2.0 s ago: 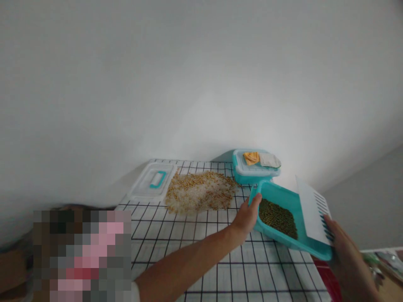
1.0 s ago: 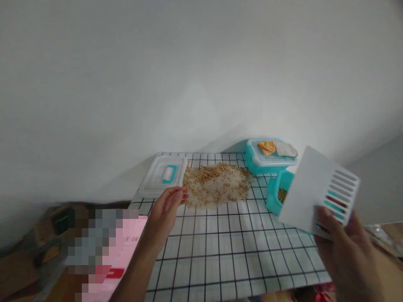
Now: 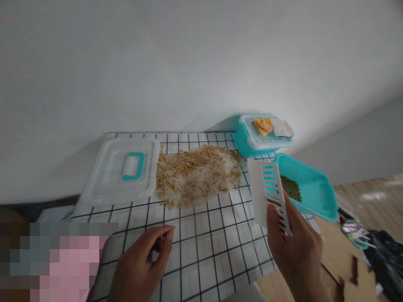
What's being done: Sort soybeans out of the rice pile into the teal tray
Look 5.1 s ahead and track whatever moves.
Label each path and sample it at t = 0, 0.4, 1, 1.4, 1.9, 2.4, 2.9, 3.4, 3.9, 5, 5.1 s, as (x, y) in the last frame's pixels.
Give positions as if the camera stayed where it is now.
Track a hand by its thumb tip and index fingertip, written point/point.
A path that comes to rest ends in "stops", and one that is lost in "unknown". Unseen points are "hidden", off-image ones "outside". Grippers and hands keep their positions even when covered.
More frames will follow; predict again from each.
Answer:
white slotted plastic scraper: (268, 194) (255, 179) (246, 188) (250, 195) (243, 193) (238, 196) (243, 203) (238, 219) (225, 228) (225, 189) (225, 188)
left hand: (173, 240)/(171, 232) (173, 241)/(171, 232) (172, 239)/(171, 232) (173, 239)/(172, 232) (173, 239)/(171, 232) (173, 239)/(171, 233) (173, 238)/(173, 231) (182, 243)/(180, 234) (211, 263)/(224, 246) (214, 206)/(222, 196) (215, 203)/(221, 193)
right hand: (273, 210)/(276, 190) (256, 193)/(261, 172) (249, 200)/(254, 178) (253, 205)/(260, 184) (247, 200)/(254, 180) (243, 204)/(250, 184) (248, 212)/(259, 193) (249, 226)/(251, 222) (241, 236)/(237, 249) (250, 189)/(242, 184) (250, 188)/(242, 183)

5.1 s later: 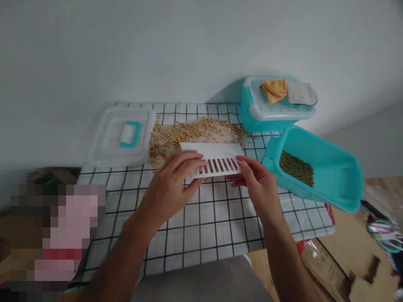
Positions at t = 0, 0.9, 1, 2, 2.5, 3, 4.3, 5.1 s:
white slotted plastic scraper: (213, 160) (229, 207) (232, 210) (228, 186) (255, 231) (231, 213) (222, 180) (243, 221)
left hand: (199, 175)/(206, 164) (207, 234)/(221, 223) (212, 239)/(225, 228) (192, 199)/(211, 192) (246, 278)/(259, 270) (219, 256)/(233, 252) (201, 206)/(217, 200) (225, 263)/(240, 259)
right hand: (241, 163)/(236, 158) (263, 215)/(258, 206) (266, 219)/(261, 210) (249, 215)/(250, 193) (278, 240)/(279, 225) (252, 217)/(250, 204) (247, 194)/(245, 180) (268, 235)/(268, 219)

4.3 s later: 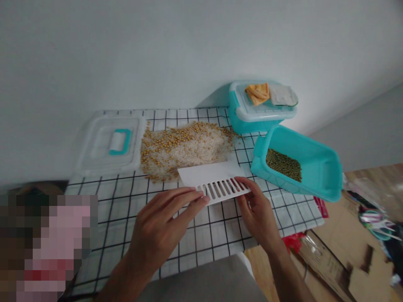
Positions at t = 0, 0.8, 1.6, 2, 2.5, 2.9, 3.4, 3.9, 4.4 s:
white slotted plastic scraper: (214, 181) (236, 220) (258, 190) (252, 188) (244, 194) (239, 196) (239, 199) (244, 202) (239, 207)
left hand: (194, 208)/(208, 201) (220, 262)/(233, 257) (176, 204)/(177, 191) (175, 208)/(178, 198) stops
right hand: (239, 193)/(237, 179) (262, 231)/(261, 215) (267, 209)/(263, 194) (258, 206)/(256, 193) (248, 212)/(248, 201) (241, 219)/(241, 208) (241, 221)/(241, 212) (248, 222)/(250, 213) (243, 229)/(243, 218)

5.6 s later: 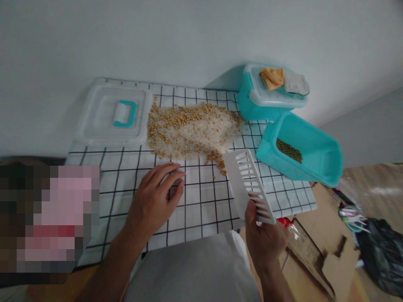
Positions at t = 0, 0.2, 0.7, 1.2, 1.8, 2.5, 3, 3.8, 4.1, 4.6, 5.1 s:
white slotted plastic scraper: (247, 185) (249, 187) (246, 185) (242, 188) (245, 189) (243, 187) (238, 191) (245, 189) (244, 196) (240, 197) (234, 198)
right hand: (252, 203)/(251, 198) (254, 204)/(252, 198) (251, 203)/(249, 198) (246, 205)/(244, 200) (250, 207)/(248, 202) (248, 206)/(246, 201) (244, 208)/(242, 202) (249, 207)/(248, 200) (251, 212)/(248, 206) (247, 214)/(244, 207) (242, 216)/(239, 209)

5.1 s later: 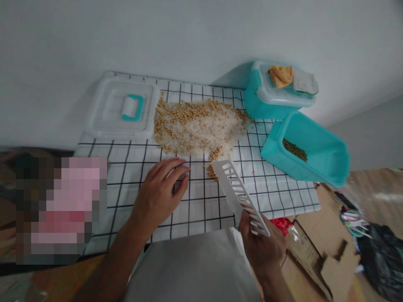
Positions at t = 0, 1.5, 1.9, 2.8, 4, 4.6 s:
white slotted plastic scraper: (237, 195) (246, 188) (241, 184) (228, 193) (228, 176) (225, 177)
left hand: (186, 179)/(190, 170) (216, 170)/(223, 158) (214, 163)/(222, 156) (191, 171)/(203, 163) (197, 164)/(202, 155) (191, 168)/(196, 159)
right hand: (245, 213)/(242, 205) (255, 205)/(251, 198) (249, 202)/(245, 194) (239, 212)/(232, 199) (242, 191)/(237, 183) (239, 192)/(234, 184)

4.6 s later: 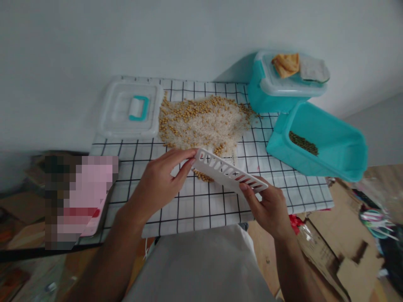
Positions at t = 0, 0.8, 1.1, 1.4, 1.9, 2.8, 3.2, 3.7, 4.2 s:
white slotted plastic scraper: (228, 172) (249, 189) (233, 240) (234, 231) (252, 199) (249, 194) (257, 185) (271, 188) (260, 190)
left hand: (194, 163)/(199, 155) (185, 175)/(186, 152) (194, 295)/(199, 240) (188, 239)/(200, 232) (200, 193)/(211, 178) (158, 195)/(161, 185) (161, 195)/(164, 185) stops
right hand: (243, 187)/(237, 180) (266, 208)/(257, 200) (259, 253)/(245, 237) (259, 241)/(245, 227) (267, 216)/(255, 198) (264, 203)/(249, 188) (265, 195)/(254, 182) (274, 196)/(264, 185) (269, 201)/(257, 186)

